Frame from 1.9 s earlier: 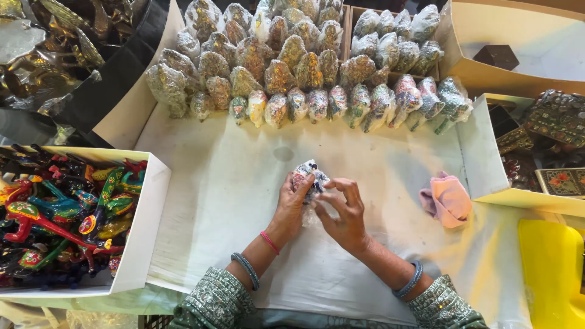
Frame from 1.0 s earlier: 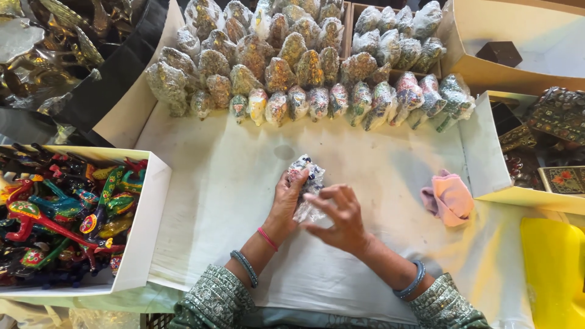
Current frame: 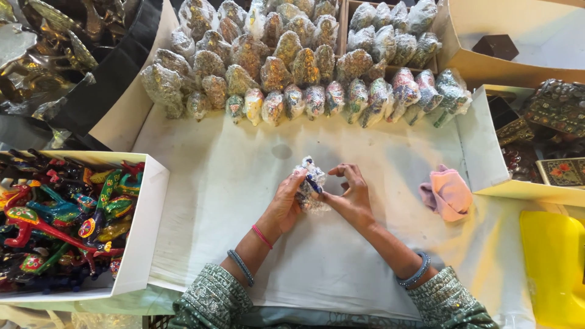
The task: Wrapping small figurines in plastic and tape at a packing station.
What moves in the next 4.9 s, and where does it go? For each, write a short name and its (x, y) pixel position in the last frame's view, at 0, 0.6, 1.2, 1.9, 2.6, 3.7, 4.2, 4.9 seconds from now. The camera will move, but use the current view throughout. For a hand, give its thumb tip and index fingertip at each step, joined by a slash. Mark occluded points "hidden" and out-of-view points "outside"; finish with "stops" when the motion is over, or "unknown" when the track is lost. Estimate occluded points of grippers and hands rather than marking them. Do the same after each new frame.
plastic-wrapped blue painted figurine: (311, 183) (298, 176) (312, 193) (324, 181) (323, 179) (324, 182) (319, 188) (329, 184)
left hand: (302, 170)/(311, 170) (286, 164)/(295, 163) (304, 179)/(320, 187) (315, 188)/(319, 170) (309, 186)/(311, 173) (312, 186)/(310, 183) (313, 198)/(316, 180) (320, 199)/(326, 178)
right hand: (315, 194)/(331, 174) (318, 196)/(319, 191) (316, 208)/(322, 167) (323, 192)/(327, 182) (331, 184)/(332, 175) (323, 189)/(329, 184) (318, 200)/(329, 184) (326, 196)/(336, 169)

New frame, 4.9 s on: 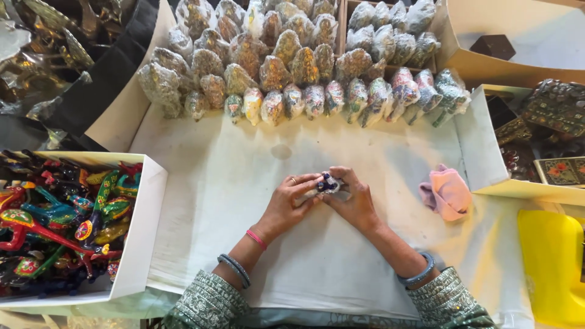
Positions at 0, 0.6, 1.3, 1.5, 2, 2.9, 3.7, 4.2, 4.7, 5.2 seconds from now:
right hand: (323, 196)/(333, 169) (330, 193)/(332, 185) (327, 189)/(329, 184) (327, 190)/(327, 184) (340, 186)/(341, 176) (335, 188)/(340, 172) (329, 188)/(329, 182) (355, 176)/(354, 170) (334, 185)/(337, 179) (331, 190)/(333, 184)

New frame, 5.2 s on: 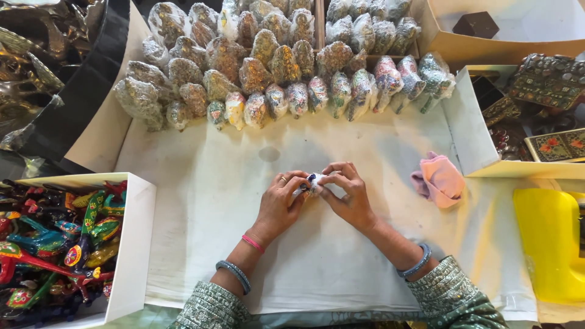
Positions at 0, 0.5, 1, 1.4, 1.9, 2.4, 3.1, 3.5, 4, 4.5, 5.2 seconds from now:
right hand: (320, 188)/(321, 181) (321, 189)/(320, 182) (328, 185)/(329, 181) (327, 188)/(318, 180) (342, 178)/(339, 167) (322, 195)/(318, 182) (330, 187)/(333, 179) (327, 189)/(322, 180) (328, 190)/(317, 186) (322, 198)/(309, 180) (311, 192)/(310, 181)

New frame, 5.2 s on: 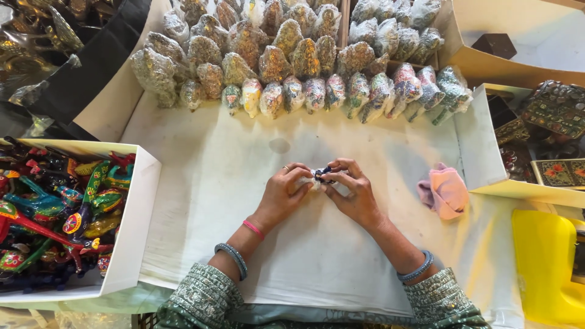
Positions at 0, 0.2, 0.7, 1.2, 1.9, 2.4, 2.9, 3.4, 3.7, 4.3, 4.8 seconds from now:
left hand: (311, 185)/(310, 177) (313, 186)/(312, 179) (308, 180)/(313, 171) (310, 185)/(310, 177) (314, 185)/(318, 172) (319, 191)/(320, 177) (321, 188)/(325, 180) (325, 186)/(326, 169) (322, 186)/(322, 175) (322, 182)/(322, 176) (316, 179)/(319, 177)
right hand: (323, 188)/(323, 176) (322, 186)/(325, 177) (326, 182)/(331, 164) (323, 189)/(327, 170) (322, 192)/(326, 170) (325, 186)/(329, 165) (326, 188)/(330, 170) (332, 177)/(335, 164) (330, 182)/(333, 166) stops

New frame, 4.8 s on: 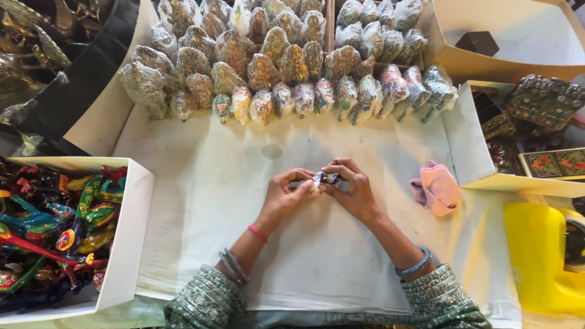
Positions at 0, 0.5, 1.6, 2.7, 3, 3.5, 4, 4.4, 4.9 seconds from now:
left hand: (310, 183)/(313, 180) (308, 186)/(312, 181) (312, 190)/(313, 183) (317, 189)/(319, 181) (322, 191)/(323, 183) (328, 190)/(329, 181) (323, 191)/(324, 182) stops
right hand: (321, 187)/(325, 170) (323, 188)/(325, 171) (325, 187)/(328, 169) (323, 193)/(328, 174) (328, 194)/(331, 176) (397, 220)/(403, 201) outside outside outside

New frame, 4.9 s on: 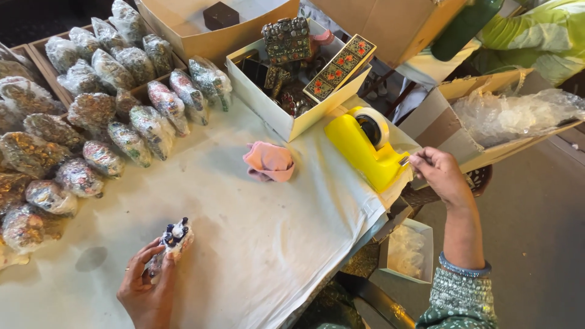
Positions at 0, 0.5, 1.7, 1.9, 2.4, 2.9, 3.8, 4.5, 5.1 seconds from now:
plastic-wrapped blue painted figurine: (172, 242) (166, 243) (173, 246) (173, 247) (174, 240) (174, 242) (163, 232) (172, 228) (154, 229)
strip of clear tape: (408, 155) (406, 158) (179, 246) (176, 247) hidden hidden hidden hidden hidden
left hand: (169, 256)/(162, 247) (166, 255)/(156, 247) (187, 253)/(154, 238) (188, 252)/(156, 235) (192, 253)/(171, 241) (185, 252)/(173, 247) (157, 242)/(157, 235) (123, 246)/(134, 223) (147, 247)/(124, 216)
right hand: (411, 158)/(410, 164) (413, 163)/(411, 164) (182, 245)/(187, 241) (177, 248)/(183, 243) (186, 242)/(193, 237) (188, 245)/(189, 229) (176, 232)/(182, 208) (182, 236)/(172, 214) (184, 241)/(171, 206)

